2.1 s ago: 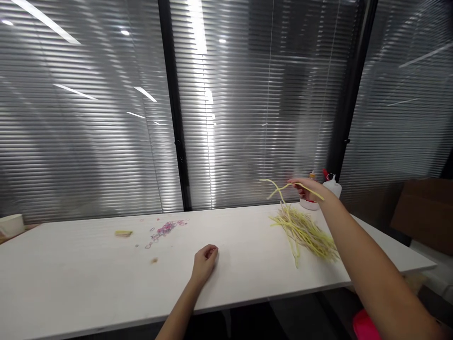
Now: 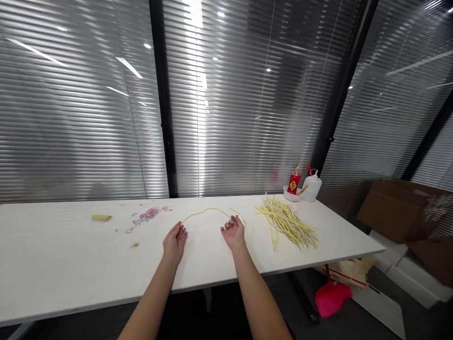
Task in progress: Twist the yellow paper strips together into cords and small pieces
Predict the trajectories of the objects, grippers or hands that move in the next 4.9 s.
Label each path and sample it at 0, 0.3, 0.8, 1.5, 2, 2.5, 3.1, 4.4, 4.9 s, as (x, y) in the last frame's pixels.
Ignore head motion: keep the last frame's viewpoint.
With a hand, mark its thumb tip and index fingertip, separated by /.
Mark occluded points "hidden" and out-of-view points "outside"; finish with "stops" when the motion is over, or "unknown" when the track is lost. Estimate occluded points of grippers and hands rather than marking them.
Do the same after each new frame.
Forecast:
yellow paper strip: (209, 209) (207, 211) (206, 209) (208, 201) (196, 209) (184, 223) (190, 229) (196, 231) (195, 232)
left hand: (179, 227)/(180, 223) (179, 228)/(181, 223) (199, 235)/(197, 224) (202, 236)/(201, 233) (203, 237)/(202, 236) (203, 237)/(202, 239) (199, 231)/(201, 231) (195, 230)/(197, 229) (189, 225)/(191, 223)
right hand: (236, 216)/(232, 217) (234, 216)/(229, 214) (221, 220)/(218, 216) (217, 223)/(217, 223) (205, 235)/(205, 231) (205, 236)/(202, 236) (208, 234)/(205, 235) stops

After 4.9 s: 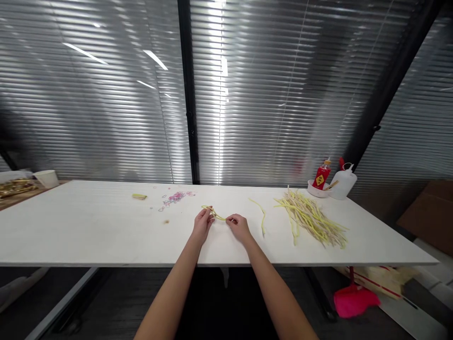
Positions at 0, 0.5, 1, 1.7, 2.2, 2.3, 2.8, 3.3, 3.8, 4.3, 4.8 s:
yellow paper strip: (216, 215) (217, 214) (229, 212) (230, 216) (231, 215) (230, 215) (230, 216) (230, 216) (226, 218) (227, 217) (230, 215)
left hand: (211, 209)/(212, 207) (204, 208)/(204, 209) (217, 216)/(216, 214) (221, 220)/(220, 219) (222, 221)/(220, 219) (222, 221)/(221, 219) (223, 221)/(220, 218) (217, 216)/(215, 212) (220, 212)/(218, 209) (223, 211)/(220, 209) (224, 212)/(222, 210)
right hand: (228, 221)/(226, 221) (229, 217)/(229, 217) (241, 208)/(239, 211) (232, 213)/(231, 215) (232, 213)/(232, 214) (232, 213)/(231, 213) (231, 215)/(232, 213) (230, 216)/(231, 216) (228, 221)/(228, 218) (228, 221)/(230, 219) (233, 216)/(232, 216)

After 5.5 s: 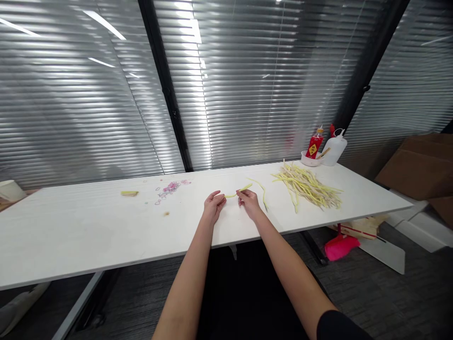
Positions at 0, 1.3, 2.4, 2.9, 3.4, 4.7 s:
yellow paper strip: (235, 195) (232, 195) (227, 198) (224, 197) (225, 198) (222, 195)
left hand: (223, 196)/(219, 192) (226, 197)/(222, 195) (223, 195)/(222, 192) (219, 193)/(218, 193) (220, 194)/(219, 193) (204, 190)/(208, 192)
right hand: (238, 192)/(237, 193) (238, 194)/(233, 190) (233, 200)/(230, 202) (228, 201)/(227, 196) (229, 202)/(227, 199) (246, 193)/(251, 192)

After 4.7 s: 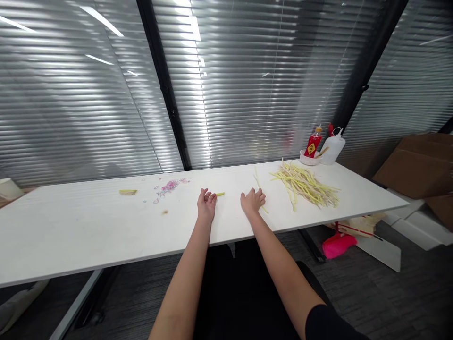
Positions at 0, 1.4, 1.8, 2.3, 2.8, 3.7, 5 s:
yellow paper strip: (260, 189) (230, 186) (234, 188) (237, 189) (235, 191) (228, 197) (231, 196)
left hand: (202, 188)/(207, 190) (214, 190)/(213, 191) (217, 191)/(215, 192) (219, 191)/(217, 192) (220, 191)/(217, 192) (217, 191)/(216, 190) (229, 200)/(227, 195)
right hand: (245, 192)/(250, 190) (233, 195)/(232, 193) (239, 191)/(237, 189) (241, 188)/(238, 187) (238, 190)/(237, 195) (233, 195)/(236, 197) (235, 193)/(234, 195)

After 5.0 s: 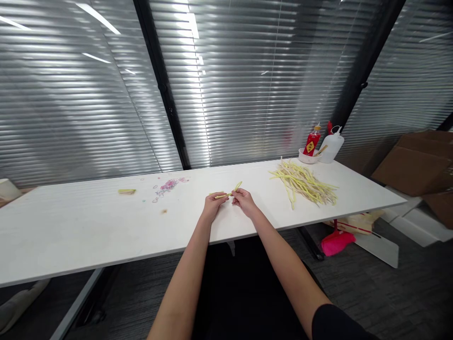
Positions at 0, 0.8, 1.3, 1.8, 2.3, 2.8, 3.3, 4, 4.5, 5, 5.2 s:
yellow paper strip: (220, 193) (220, 193) (220, 193) (220, 193) (220, 193) (217, 193) (219, 192) (224, 191) (222, 194) (217, 201) (217, 202)
yellow paper strip: (229, 195) (229, 194) (226, 197) (225, 196) (227, 198) (240, 183) (242, 182) (228, 191) (225, 197) (227, 193) (229, 195)
left hand: (228, 198)/(226, 194) (225, 196)/(224, 195) (224, 195)/(223, 194) (222, 195)/(220, 195) (224, 196)/(222, 195) (216, 197)/(214, 191) (219, 194)/(219, 195) (225, 197)/(223, 196) (226, 197)/(228, 195) stops
right hand: (233, 192)/(233, 194) (231, 196)/(226, 193) (230, 200)/(221, 198) (227, 200)/(224, 195) (227, 200)/(225, 201) (240, 188)/(239, 188) (243, 187)/(242, 189) (229, 197)/(229, 197) (227, 201)/(226, 201) (228, 201)/(225, 201) (228, 201)/(227, 204)

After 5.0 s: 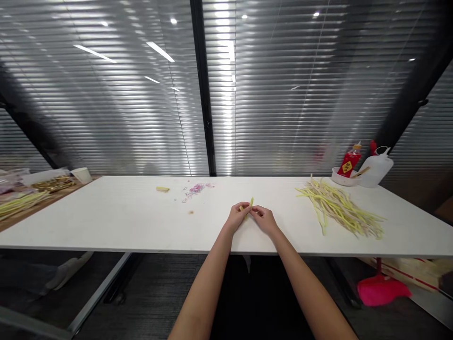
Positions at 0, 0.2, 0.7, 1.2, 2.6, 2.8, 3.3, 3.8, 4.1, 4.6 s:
yellow paper strip: (241, 210) (241, 210) (243, 214) (241, 212) (243, 217) (244, 218) (245, 220) (245, 220) (246, 221) (246, 217)
yellow paper strip: (251, 203) (254, 205) (256, 205) (254, 209) stops
left hand: (251, 208)/(251, 206) (252, 209)/(252, 208) (252, 208)/(254, 209) (253, 209)/(255, 211) (251, 211)/(251, 216) (252, 211)/(253, 215) stops
right hand: (251, 211)/(249, 210) (251, 211)/(250, 214) (255, 207)/(254, 204) (256, 207)/(256, 208) (255, 208)/(254, 208) (255, 208)/(256, 209) (256, 206)/(258, 209) (256, 208)/(256, 206) (257, 206)/(258, 209) (258, 205)/(259, 206)

